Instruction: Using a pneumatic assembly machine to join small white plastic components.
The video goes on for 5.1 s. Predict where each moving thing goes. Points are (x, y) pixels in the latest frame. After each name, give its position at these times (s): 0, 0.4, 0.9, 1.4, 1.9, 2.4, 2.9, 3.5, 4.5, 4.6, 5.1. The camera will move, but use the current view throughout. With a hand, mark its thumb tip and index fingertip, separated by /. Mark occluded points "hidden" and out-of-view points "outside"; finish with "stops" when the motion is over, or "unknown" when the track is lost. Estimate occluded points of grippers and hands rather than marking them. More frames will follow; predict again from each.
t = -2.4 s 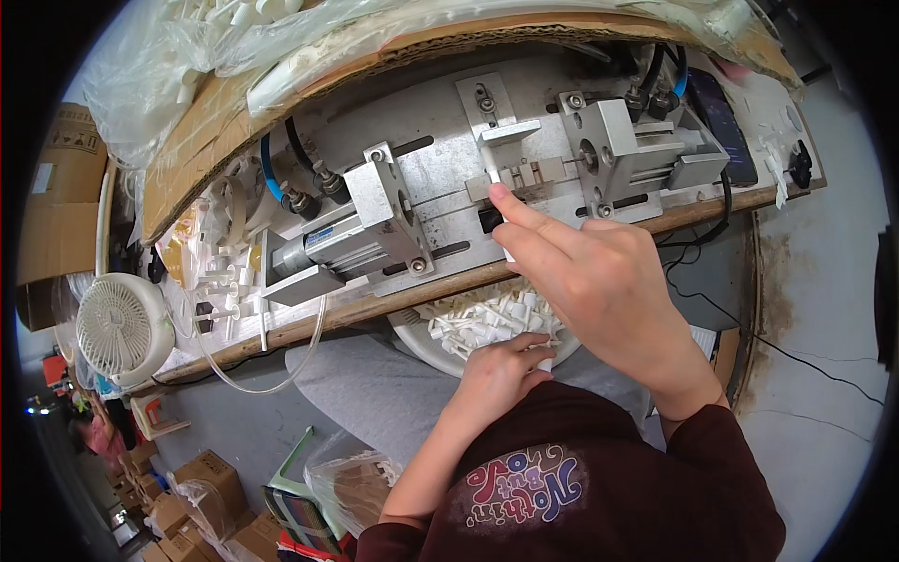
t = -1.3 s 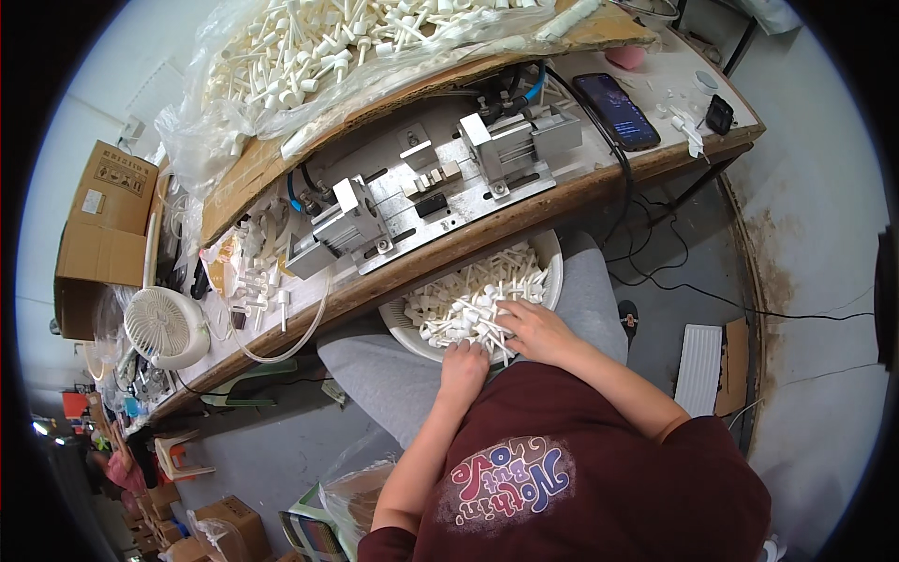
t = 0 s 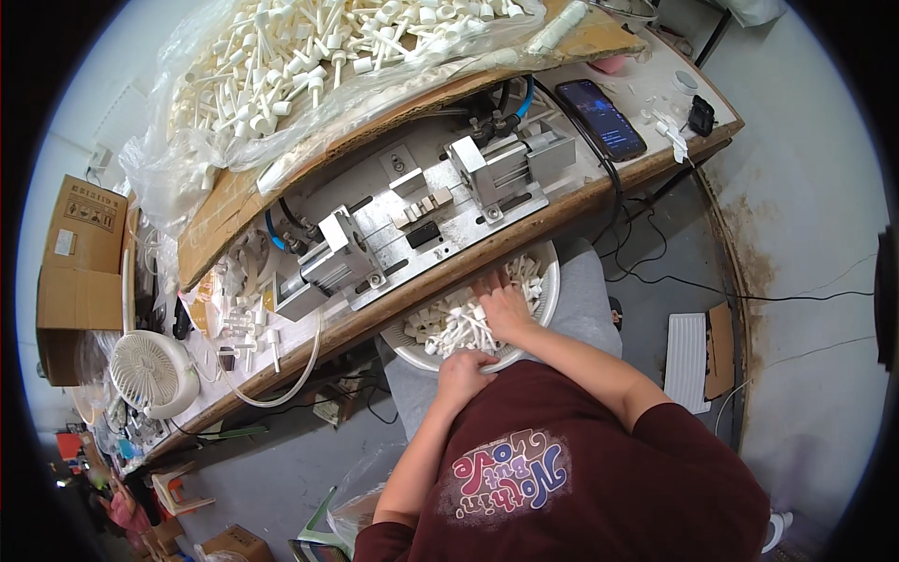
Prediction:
left hand: (492, 378)/(493, 360) (502, 355)/(495, 340) outside outside outside outside outside outside outside outside outside
right hand: (488, 313)/(474, 279) (484, 323)/(479, 276) (488, 337)/(479, 297) (482, 329)/(480, 294) stops

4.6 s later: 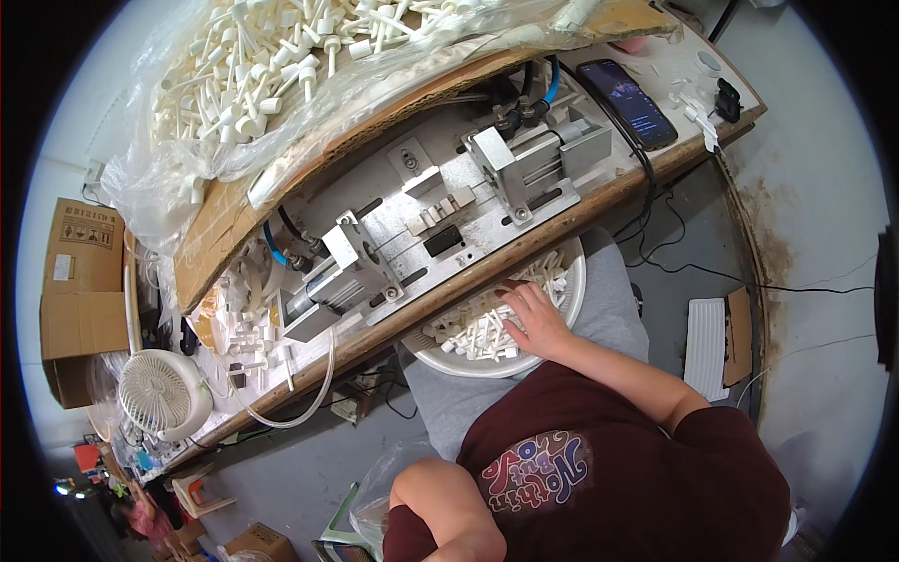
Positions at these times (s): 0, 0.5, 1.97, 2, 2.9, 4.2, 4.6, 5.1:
white plastic applicator with cap: hidden hidden hidden hidden hidden hidden (349, 39) (413, 213)
left hand: outside outside outside outside outside (513, 416)/(507, 401) (450, 399)/(438, 383) (443, 284)/(429, 244)
right hand: (508, 323)/(503, 297) (507, 324)/(501, 295) (509, 321)/(505, 288) (509, 322)/(504, 287) (470, 267)/(448, 251) (372, 66)/(352, 47) (366, 56)/(353, 40) (428, 235)/(422, 176)

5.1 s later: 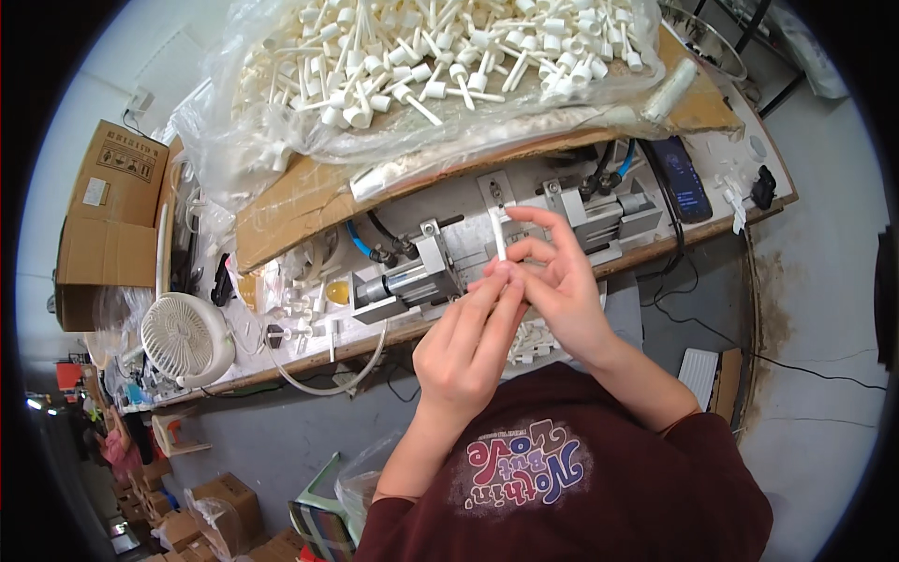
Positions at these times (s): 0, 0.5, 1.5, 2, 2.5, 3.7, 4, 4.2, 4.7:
white plastic applicator with cap: (500, 244) (486, 271) (504, 248) (498, 249) (518, 327) hidden hidden hidden hidden
white plastic applicator with cap: hidden hidden hidden (465, 149) (530, 254) (499, 251) (502, 247) (501, 248) (508, 259)
white plastic applicator with cap: hidden hidden hidden hidden (515, 238) (607, 287) (607, 283) (584, 290) (544, 270)
left hand: (510, 305)/(514, 277) (493, 311)/(496, 283) (516, 296)/(516, 275) (508, 297)/(512, 275) (514, 341)/(517, 310) (511, 302)/(512, 279) (517, 298)/(516, 276) (516, 297)/(513, 275) (516, 305)/(513, 272)
right hand: (509, 265)/(510, 213) (527, 189)/(521, 163) (474, 82)/(475, 80) (494, 141)/(484, 127) (533, 238)/(522, 203) (578, 267)/(573, 246) (581, 263)/(575, 229) (562, 328)/(567, 236) (543, 309)/(550, 288)

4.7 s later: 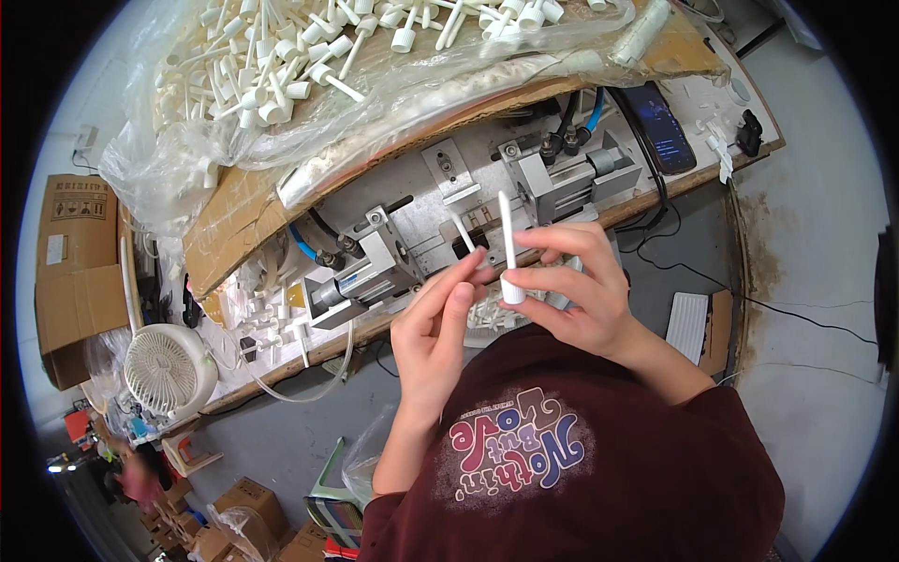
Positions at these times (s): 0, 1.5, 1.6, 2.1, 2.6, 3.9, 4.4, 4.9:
white plastic applicator with cap: (508, 253) (478, 285) (477, 278) (470, 224) hidden (479, 288) (437, 303) (401, 335)
white plastic applicator with cap: hidden hidden hidden hidden hidden hidden (438, 127) (482, 289)
white plastic applicator with cap: hidden hidden hidden hidden hidden (471, 13) (518, 91) (524, 210)
left hand: (482, 292)/(475, 254) (493, 328)/(486, 305) (494, 325)/(486, 299) (483, 285)/(480, 262) (506, 258)/(498, 256) (488, 333)/(486, 305) (454, 339)/(433, 293) (467, 332)/(454, 282)
right hand: (513, 295)/(517, 276) (703, 162)/(695, 149) (710, 152)/(698, 135) (480, 15)/(446, 1) (459, 20)/(430, 16) (434, 26)/(430, 13) (483, 106)/(470, 87) (514, 226)/(496, 231)

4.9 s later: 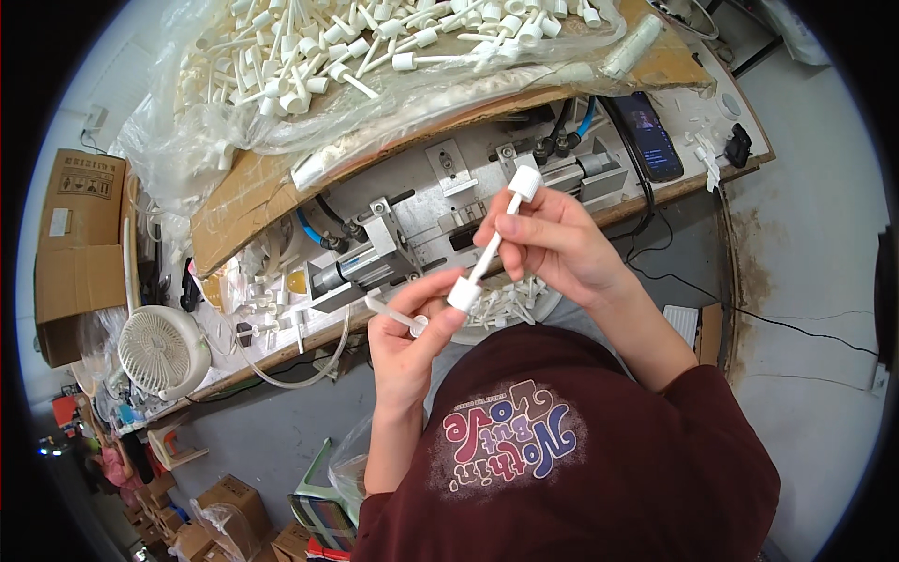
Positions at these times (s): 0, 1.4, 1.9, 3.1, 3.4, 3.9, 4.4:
white plastic applicator with cap: (398, 316) (483, 268) (493, 275) hidden hidden hidden hidden
white plastic applicator with cap: (475, 274) (461, 227) (459, 219) (418, 305) (428, 302) (439, 314) (456, 317)
white plastic applicator with cap: (515, 201) (682, 150) (572, 217) (460, 222) (459, 216) (461, 214) hidden
left hand: (460, 315)/(449, 270) (471, 279)/(472, 256) (463, 280)/(472, 250) (422, 307)/(452, 294) (424, 297)/(455, 285) (444, 314)/(463, 296) (466, 324)/(466, 303)
right hand: (506, 215)/(490, 219) (663, 162)/(661, 142) (563, 258)/(559, 191) (490, 275)/(482, 260) (490, 272)/(475, 250) (489, 267)/(481, 250) (505, 266)/(509, 245)

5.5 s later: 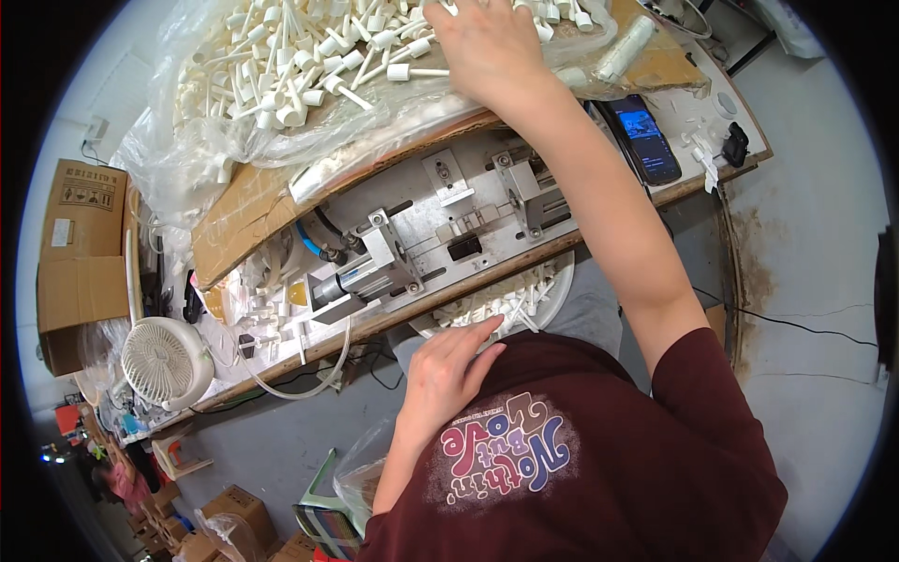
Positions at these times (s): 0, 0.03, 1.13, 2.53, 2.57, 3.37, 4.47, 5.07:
white plastic applicator with cap: hidden hidden hidden (446, 240) (445, 240) (459, 229) (458, 227) (498, 339)
white plastic applicator with cap: hidden hidden hidden (490, 258) (493, 261) (517, 219) (490, 242) (458, 232)
left hand: (495, 349)/(496, 317) (496, 350)/(497, 318) (507, 356)/(504, 329) (461, 286)/(452, 256) (462, 290)/(455, 260) (478, 282)/(474, 259) (473, 279)/(471, 256) (501, 357)/(498, 328)
right hand: (451, 39)/(446, 26) (450, 40)/(445, 28) (400, 62)/(384, 53) (474, 279)/(450, 254) (479, 285)/(455, 259) (517, 263)/(513, 223) (499, 285)/(496, 255) (490, 283)/(475, 263)

